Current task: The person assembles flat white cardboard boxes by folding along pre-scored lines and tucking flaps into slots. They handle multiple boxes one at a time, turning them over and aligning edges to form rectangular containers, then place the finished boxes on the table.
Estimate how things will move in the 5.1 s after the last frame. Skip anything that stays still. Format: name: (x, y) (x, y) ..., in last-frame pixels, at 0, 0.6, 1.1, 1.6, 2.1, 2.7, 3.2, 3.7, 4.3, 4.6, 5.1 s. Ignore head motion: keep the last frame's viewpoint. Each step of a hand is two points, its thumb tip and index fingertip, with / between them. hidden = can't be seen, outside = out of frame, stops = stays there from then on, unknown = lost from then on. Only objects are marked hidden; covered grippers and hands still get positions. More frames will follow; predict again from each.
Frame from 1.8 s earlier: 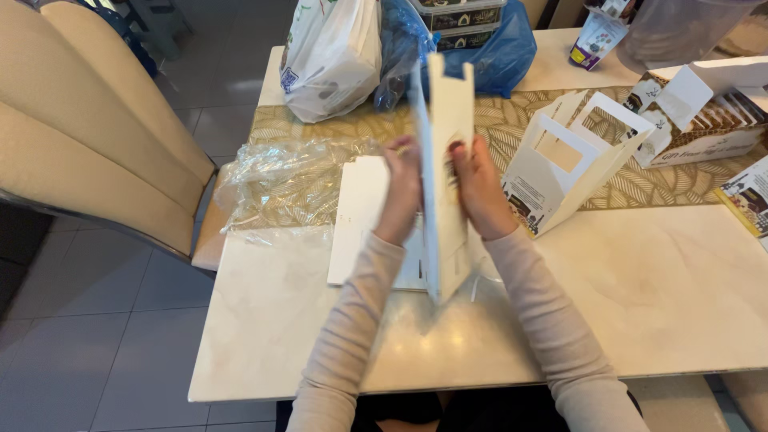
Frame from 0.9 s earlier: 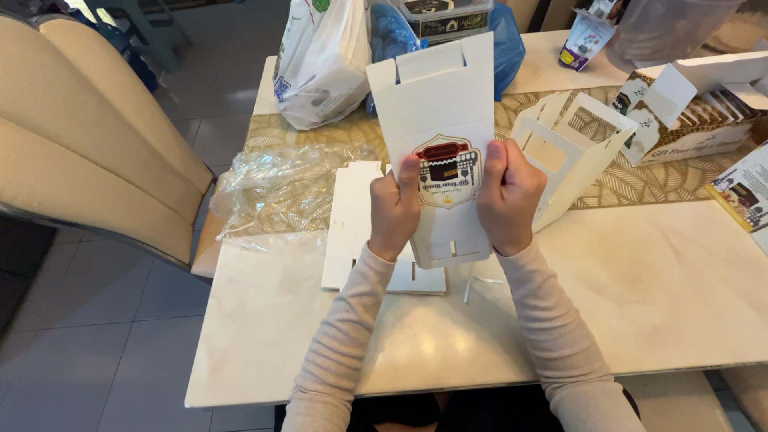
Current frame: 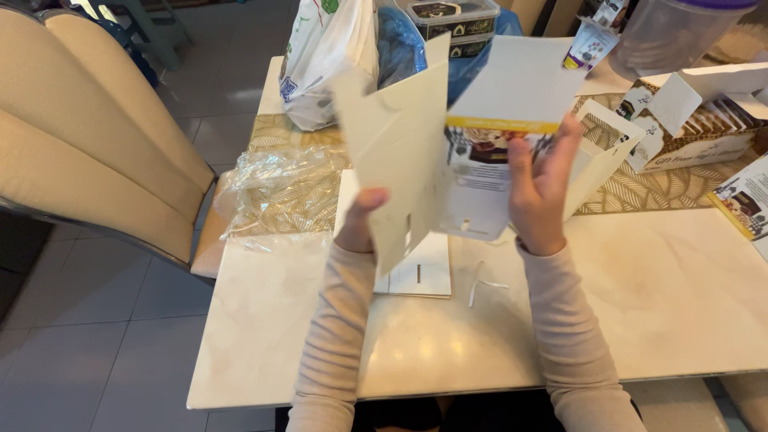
white cardboard gift box with printed logo: (454, 150) (458, 176) (450, 194) (456, 177) (483, 182) (468, 141) (444, 138) (438, 139) (440, 153) (450, 156) (418, 143)
left hand: (389, 191)/(420, 148) (413, 172)/(441, 179) (423, 169)/(433, 183) (404, 163)/(394, 120) (432, 298)/(418, 135) (478, 202)/(392, 120) (496, 201)/(448, 142) (495, 194)/(449, 146) (472, 179)/(459, 149) (494, 189)/(482, 162) (490, 180)/(416, 137)
right hand: (512, 143)/(542, 110) (452, 176)/(489, 117) (457, 192)/(483, 173) (476, 215)/(471, 208) (504, 225)/(501, 209) (565, 158)/(586, 130) (517, 185)/(523, 167) (500, 172)/(487, 147) (477, 176)/(479, 174) (493, 170)/(491, 170) (465, 190)/(479, 182)

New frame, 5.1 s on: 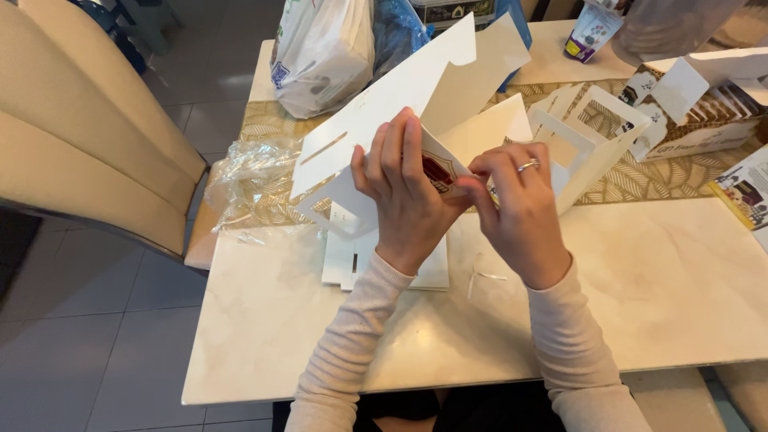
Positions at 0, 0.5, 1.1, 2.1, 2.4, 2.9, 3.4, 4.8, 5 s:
white cardboard gift box with printed logo: (414, 132) (448, 139) (459, 140) (472, 161) (472, 161) (480, 153) (479, 156) (482, 156) (496, 162)
left hand: (489, 170)/(413, 125) (502, 196)/(473, 138) (497, 220)/(494, 163) (476, 189)/(445, 137) (485, 202)/(454, 140) (462, 200)/(436, 154) (482, 234)/(453, 153) (475, 234)/(475, 179) (468, 240)/(456, 155)
right hand: (463, 181)/(478, 173) (468, 185)/(484, 155) (482, 185)/(494, 127) (481, 178)/(492, 169) (478, 177)/(486, 173) (515, 166)/(521, 165) (492, 183)/(502, 153) (517, 172)/(526, 148) (556, 145)/(601, 121)

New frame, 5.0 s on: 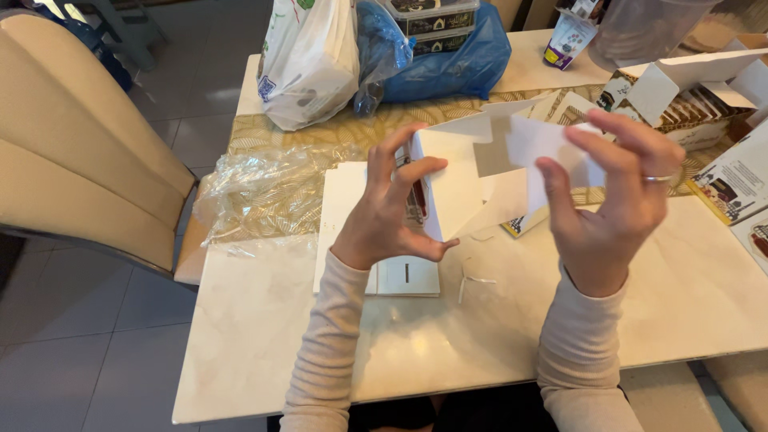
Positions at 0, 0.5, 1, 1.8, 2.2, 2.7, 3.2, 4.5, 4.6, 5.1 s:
white cardboard gift box with printed logo: (478, 168) (482, 214) (456, 212) (433, 253) (434, 257) (427, 245) (461, 226) (437, 193) (440, 194) (437, 179)
left hand: (455, 244)/(439, 162) (396, 223)/(429, 159) (387, 167)/(412, 115) (377, 177)/(446, 153) (351, 195)/(445, 141) (377, 269)/(412, 145) (439, 303)/(464, 201) (442, 204)/(412, 142) (432, 186)/(402, 137) (455, 215)/(414, 135)
right hand: (533, 150)/(574, 126) (582, 200)/(545, 110) (525, 161)/(511, 130) (479, 209)/(489, 205) (497, 210)/(510, 202) (494, 237)/(504, 223) (506, 227)/(513, 197) (472, 174)/(473, 174) (438, 201)/(444, 192) (454, 191)/(458, 195)

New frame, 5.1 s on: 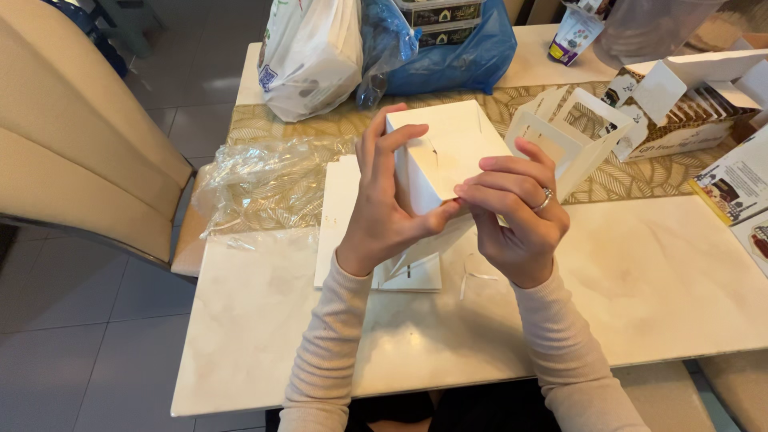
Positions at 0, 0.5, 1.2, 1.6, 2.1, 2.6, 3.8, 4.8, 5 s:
white cardboard gift box with printed logo: (442, 174) (444, 184) (445, 183) (441, 186) (448, 196) (448, 201) (419, 198) (442, 152) (436, 145)
left hand: (459, 211)/(420, 129) (450, 210)/(405, 136) (437, 210)/(403, 143) (433, 228)/(407, 142) (454, 251)/(472, 175) (450, 252)/(467, 182) (467, 254)/(472, 172) (437, 228)/(426, 129) (436, 225)/(427, 130)
right hand: (459, 187)/(463, 191) (470, 184)/(481, 181) (494, 174)/(514, 174) (487, 187)/(500, 174) (500, 171)/(498, 160) (491, 176)/(492, 166) (484, 175)/(491, 167) (494, 165)/(497, 146) (487, 160)/(502, 149)

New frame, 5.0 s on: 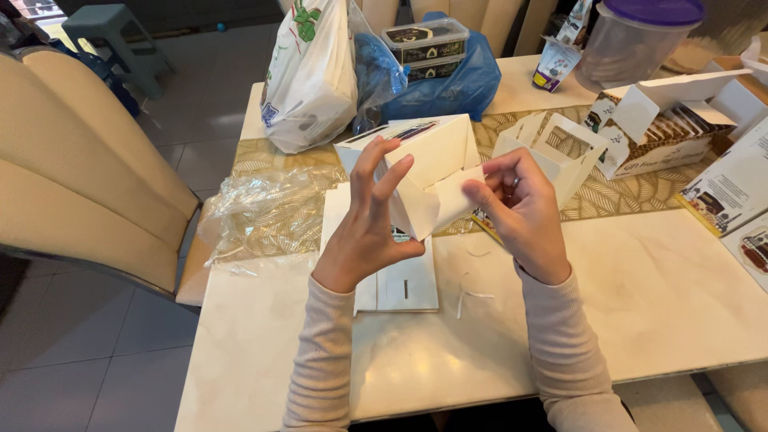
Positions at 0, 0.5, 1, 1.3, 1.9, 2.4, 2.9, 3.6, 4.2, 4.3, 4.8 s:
white cardboard gift box with printed logo: (422, 170) (421, 167) (441, 167) (439, 172) (452, 239) (501, 172) (529, 194) (516, 193) stops
white cardboard gift box with printed logo: (378, 250) (378, 250) (378, 250) (378, 250) (378, 250) (378, 250) (378, 250) (375, 255) (372, 254) (374, 253) (374, 198)
white cardboard gift box with handle cutouts: (546, 162) (546, 162) (546, 162) (546, 162) (546, 162) (546, 162) (602, 156) (595, 160) stops
left hand: (425, 245)/(409, 159) (425, 242)/(416, 163) (437, 247)/(432, 173) (437, 244)/(412, 167) (392, 176)/(413, 147) (439, 209)/(467, 219) (495, 252)/(500, 246) (351, 221)/(336, 220) (343, 215)/(332, 221) (344, 214)/(330, 214) (335, 177)/(338, 171)
right hand: (468, 184)/(482, 173) (458, 191)/(467, 188) (455, 182)/(476, 175) (451, 197)/(499, 143) (553, 215)/(519, 131) (515, 216)/(535, 154) (534, 212)/(549, 172) (405, 245)/(421, 228) (407, 229)/(417, 217) (407, 226)/(418, 216) (419, 183)/(428, 151)

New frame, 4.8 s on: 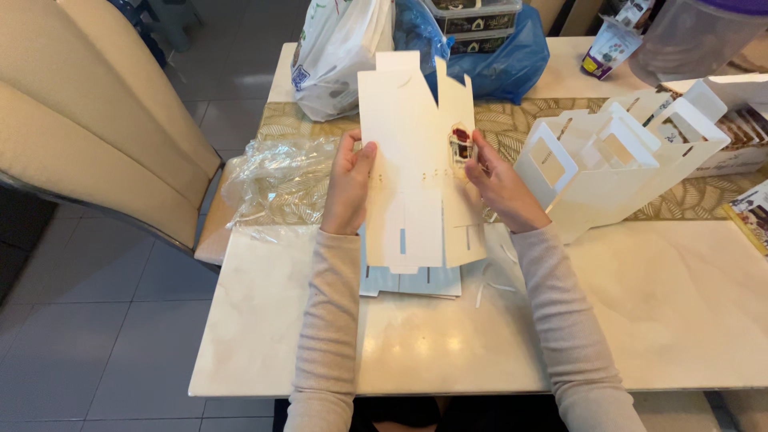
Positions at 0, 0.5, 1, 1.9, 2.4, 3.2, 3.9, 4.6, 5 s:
white cardboard gift box with printed logo: (420, 168) (454, 174) (482, 155) (468, 156) (483, 179) (493, 173) (521, 170) (482, 139) (476, 136)
left hand: (374, 145)/(377, 139) (426, 147)/(438, 136) (435, 149)/(440, 168) (420, 144)/(435, 136) (439, 167)/(460, 172) (426, 160)/(427, 126) (463, 262)/(414, 107) (512, 211)/(471, 131) (519, 208)/(480, 147)
right hand: (461, 159)/(472, 126) (465, 184)/(445, 151) (521, 142)/(514, 164) (538, 152)/(536, 139) (471, 178)/(517, 111) (495, 233)/(497, 219) (538, 234)/(544, 215) (539, 188)/(527, 185) (528, 162)/(548, 140)

